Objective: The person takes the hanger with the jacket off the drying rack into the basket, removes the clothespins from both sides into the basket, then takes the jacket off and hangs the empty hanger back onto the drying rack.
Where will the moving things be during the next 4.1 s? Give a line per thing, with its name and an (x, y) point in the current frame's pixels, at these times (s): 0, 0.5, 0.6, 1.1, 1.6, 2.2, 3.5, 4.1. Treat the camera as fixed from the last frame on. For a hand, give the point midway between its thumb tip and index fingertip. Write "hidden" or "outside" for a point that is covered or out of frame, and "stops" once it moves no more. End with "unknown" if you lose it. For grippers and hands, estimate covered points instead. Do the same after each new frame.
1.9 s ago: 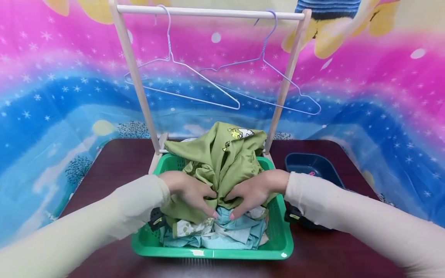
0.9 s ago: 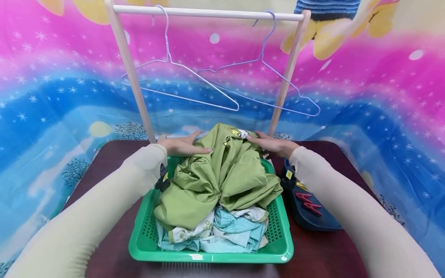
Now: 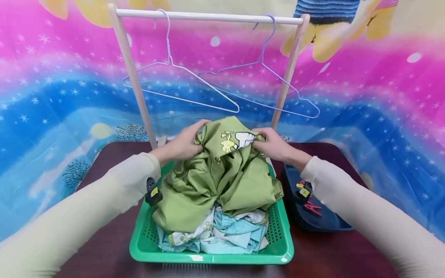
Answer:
olive green jacket: (218, 171) (223, 189) (224, 190) (222, 195) (223, 198) (223, 194) (224, 205) (224, 206)
left hand: (209, 134) (223, 184) (225, 192) (226, 212) (227, 215) (224, 187) (218, 217) (218, 218)
right hand: (250, 142) (239, 181) (236, 182) (236, 208) (235, 210) (232, 196) (228, 209) unknown

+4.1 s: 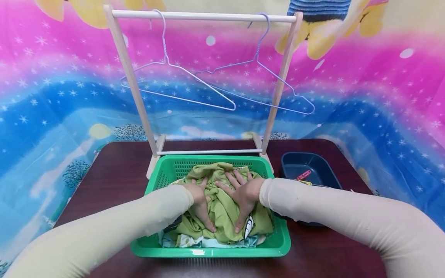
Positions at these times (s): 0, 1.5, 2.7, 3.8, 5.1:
olive green jacket: (222, 202) (219, 198) (218, 196) (218, 196) (217, 179)
green plastic basket: (211, 210) (211, 210) (211, 210) (212, 210) (213, 191)
left hand: (217, 215) (213, 199) (177, 170) (153, 194) (156, 181)

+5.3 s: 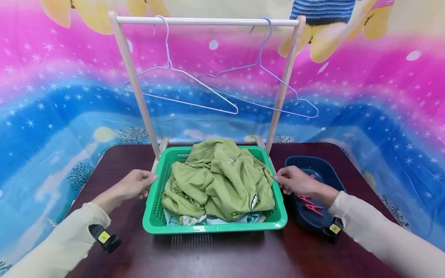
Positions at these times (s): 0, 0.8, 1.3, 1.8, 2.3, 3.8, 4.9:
olive green jacket: (219, 180) (219, 172) (219, 168) (219, 164) stops
green plastic basket: (215, 193) (215, 184) (216, 178) stops
left hand: (159, 183) (162, 172) (163, 166) (164, 162) (164, 162) (154, 166) (154, 166)
right hand: (278, 182) (274, 173) (273, 168) (272, 165) (272, 165) (337, 175) (335, 176)

